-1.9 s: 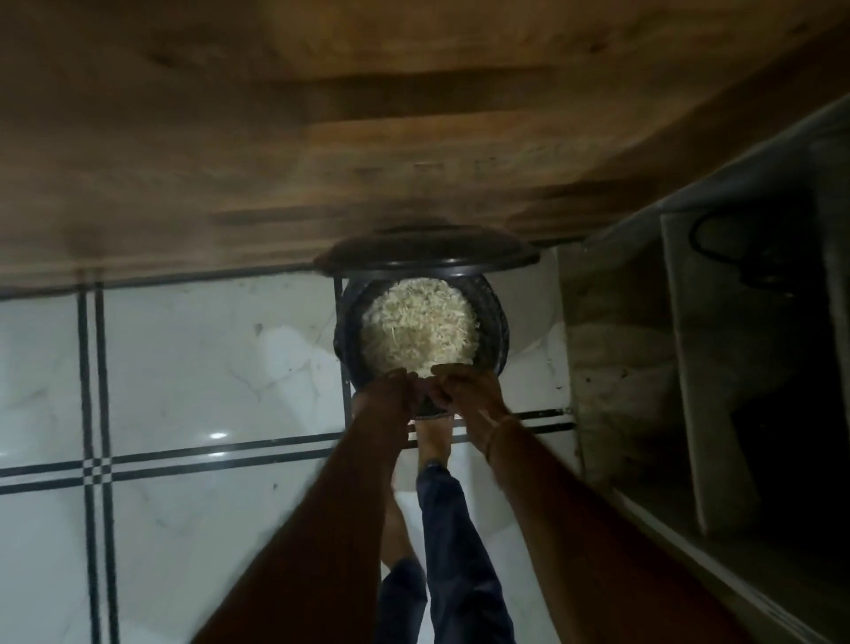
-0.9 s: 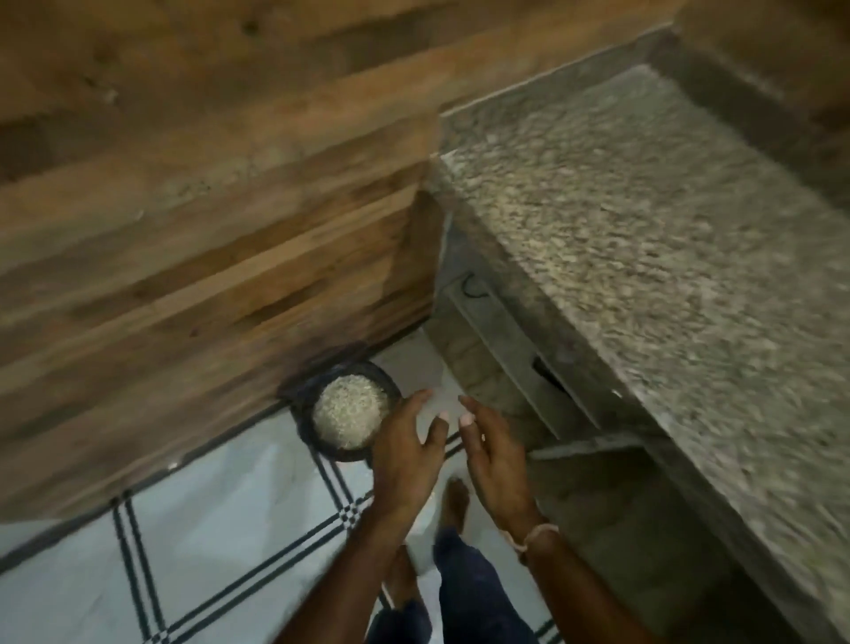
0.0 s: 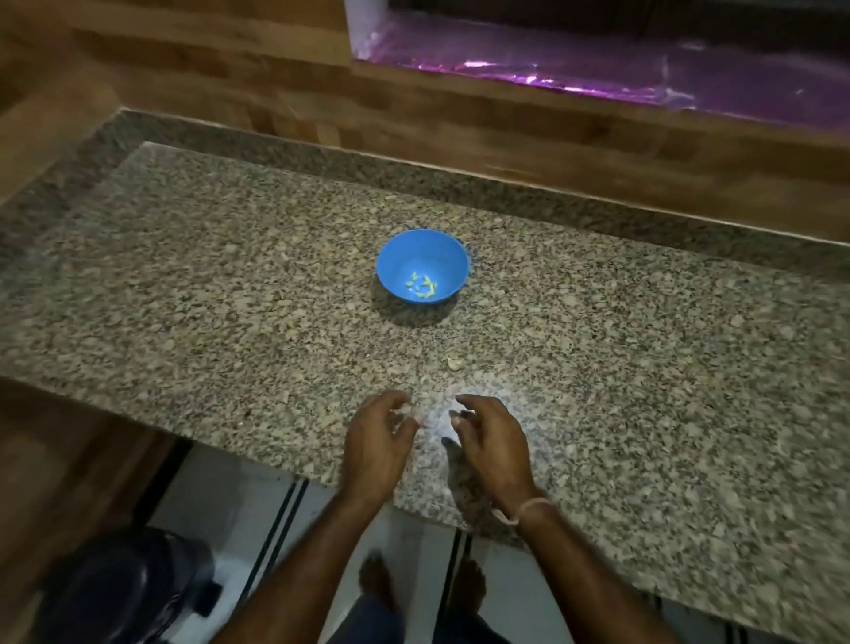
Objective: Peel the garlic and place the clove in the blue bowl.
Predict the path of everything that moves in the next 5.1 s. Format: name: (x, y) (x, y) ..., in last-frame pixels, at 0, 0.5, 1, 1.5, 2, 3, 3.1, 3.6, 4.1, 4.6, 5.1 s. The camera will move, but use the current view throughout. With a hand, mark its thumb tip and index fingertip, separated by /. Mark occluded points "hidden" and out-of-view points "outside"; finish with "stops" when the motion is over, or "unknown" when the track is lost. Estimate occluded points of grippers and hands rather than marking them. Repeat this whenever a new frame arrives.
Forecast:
garlic clove: hidden (454, 365) (454, 365) (456, 367) (476, 365) (494, 364) (493, 365) (486, 375) hidden hidden hidden
left hand: (412, 416)/(410, 395) (411, 379)/(421, 375) (413, 285)/(418, 281) (454, 370)/(462, 352) (474, 366)/(481, 361) (490, 363)/(497, 356) (491, 364)/(496, 359) (479, 373)/(481, 371) (455, 365)/(457, 350) (454, 412)/(450, 381) (459, 421)/(460, 393)
right hand: (456, 417)/(456, 399) (467, 392)/(474, 373) (463, 384)/(470, 362) (470, 387)/(476, 364) (485, 370)/(484, 354) (506, 361)/(503, 356) (504, 363)/(501, 359) (499, 370)/(497, 370) (490, 399)/(492, 404) (489, 414)/(488, 424) (492, 411)/(489, 419)

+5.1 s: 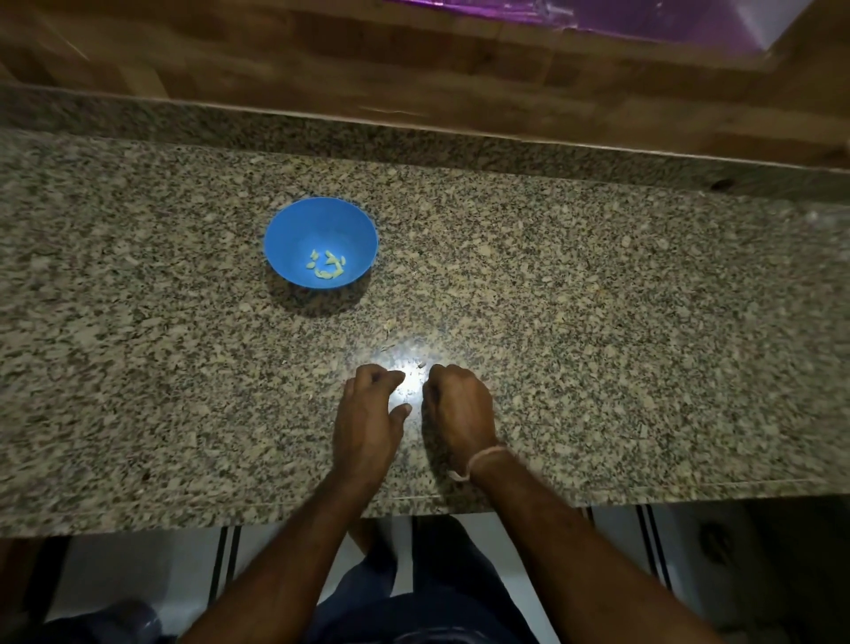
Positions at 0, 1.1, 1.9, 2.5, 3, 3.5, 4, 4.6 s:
left hand: (407, 406)/(401, 377) (411, 374)/(415, 377) (414, 372)/(422, 372) (415, 381)/(423, 387) (415, 380)/(421, 374) (427, 374)/(427, 372) (420, 378)/(423, 377) (418, 376)/(423, 374)
right hand: (438, 386)/(436, 394) (425, 367)/(423, 383) (428, 366)/(422, 375) (426, 374)/(421, 372) (434, 380)/(431, 377) (430, 376)/(428, 375) stops

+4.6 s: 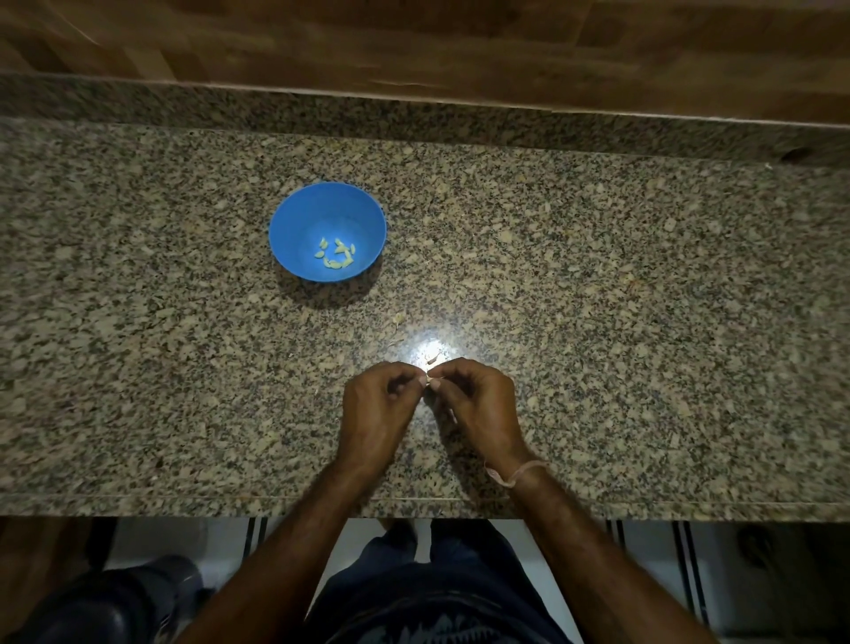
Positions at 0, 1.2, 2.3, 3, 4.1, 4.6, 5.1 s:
left hand: (422, 377)/(428, 375) (417, 374)/(426, 383) (425, 376)/(430, 374) (421, 375)/(429, 377) (420, 381)/(421, 402) (420, 384)/(426, 404) (425, 382)/(432, 412)
right hand: (434, 379)/(429, 377) (433, 385)/(429, 381) (446, 379)/(437, 371) (437, 382)/(432, 381) (433, 388)/(436, 407) (441, 380)/(445, 404) (443, 378)/(447, 411)

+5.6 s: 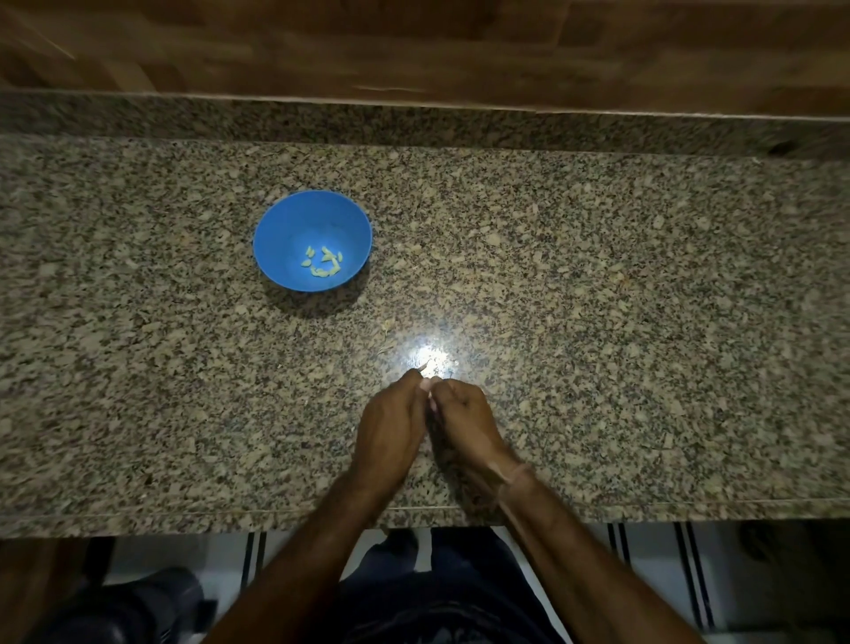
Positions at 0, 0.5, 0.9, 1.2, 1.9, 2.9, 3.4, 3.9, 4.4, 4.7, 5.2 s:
left hand: (418, 379)/(422, 407) (417, 375)/(413, 409) (424, 390)/(431, 399) (420, 387)/(426, 396) (415, 384)/(423, 395) (421, 387)/(428, 378) (420, 390)/(426, 383) (417, 386)/(423, 389) (429, 387)/(433, 389) (422, 385)/(429, 402) (421, 390)/(421, 388)
right hand: (432, 379)/(433, 409) (429, 385)/(432, 399) (442, 388)/(440, 398) (447, 392)/(439, 389) (432, 389)/(427, 395) (437, 386)/(431, 384) (434, 393)/(428, 373) (431, 393)/(427, 389) (440, 392)/(441, 393) (439, 394)/(438, 397) (449, 376)/(446, 391)

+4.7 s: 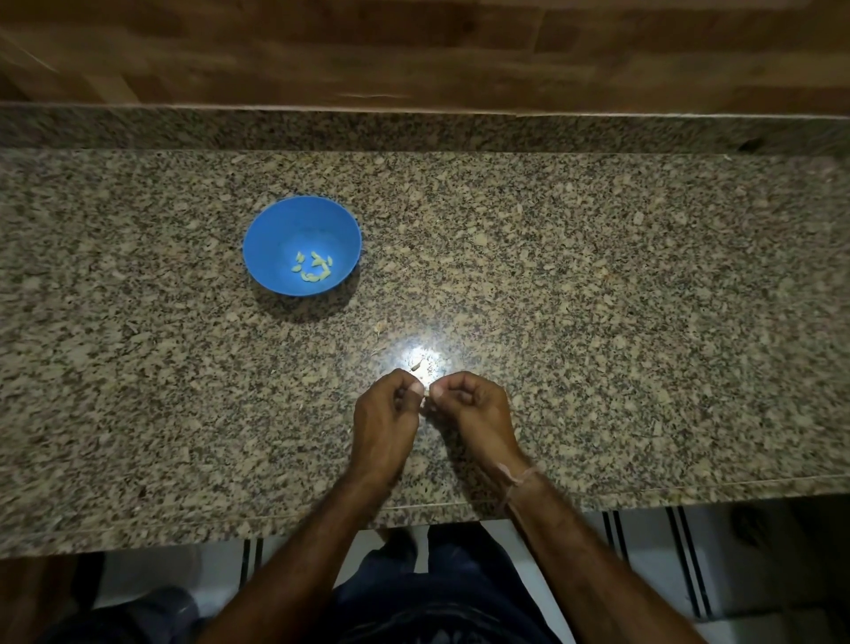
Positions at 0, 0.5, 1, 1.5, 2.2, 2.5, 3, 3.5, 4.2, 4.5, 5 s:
garlic clove: (424, 393) (413, 388) (425, 384) (422, 388) (338, 370) stops
garlic skin scraps: (414, 367) (414, 367) (414, 367) (414, 367) (414, 367) (414, 367) (436, 337) hidden hidden hidden hidden
left hand: (416, 384)/(424, 399) (416, 389)/(415, 386) (418, 378)/(423, 389) (418, 381)/(418, 376) (350, 397)/(333, 379) (376, 411)/(364, 396) (385, 401)/(373, 389) (381, 412)/(368, 404) (379, 416)/(363, 408) (376, 416)/(362, 407) (362, 412)/(362, 406)
right hand: (433, 391)/(432, 394) (442, 373)/(440, 389) (434, 385)/(429, 378) (431, 378)/(427, 382) (434, 410)/(425, 383) (430, 376)/(422, 365) (443, 337)/(438, 337) (402, 381)/(390, 368) (430, 373)/(412, 360) (385, 398)/(395, 394) (398, 404)/(402, 408)

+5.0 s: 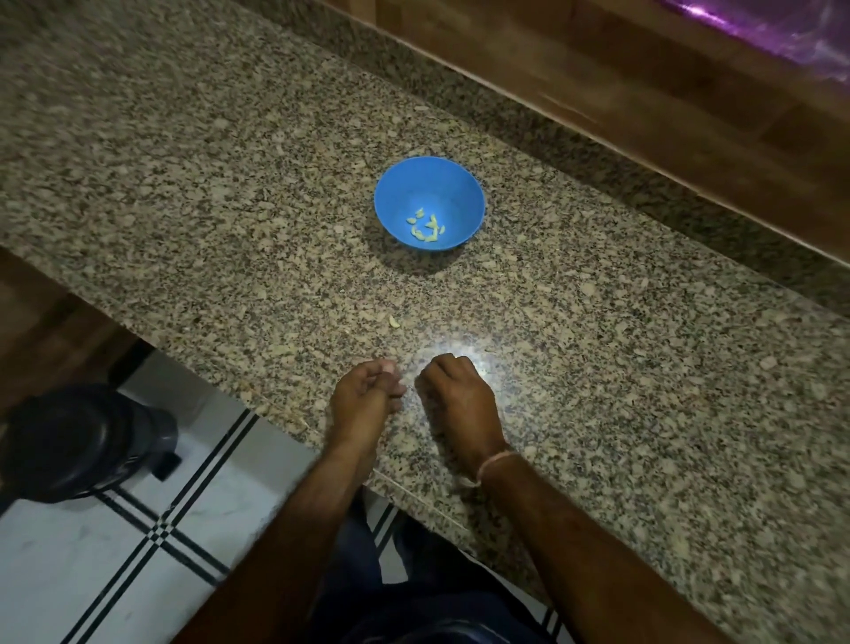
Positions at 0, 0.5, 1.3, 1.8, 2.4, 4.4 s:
left hand: (390, 368)/(393, 364) (403, 346)/(428, 357) (341, 357)/(345, 384) (331, 367)/(338, 396) (345, 374)/(349, 402) outside
right hand: (423, 382)/(424, 387) (426, 371)/(409, 359) (394, 400)/(427, 351) (389, 407)/(399, 360) (433, 414)/(422, 409) (33, 455)/(21, 455)

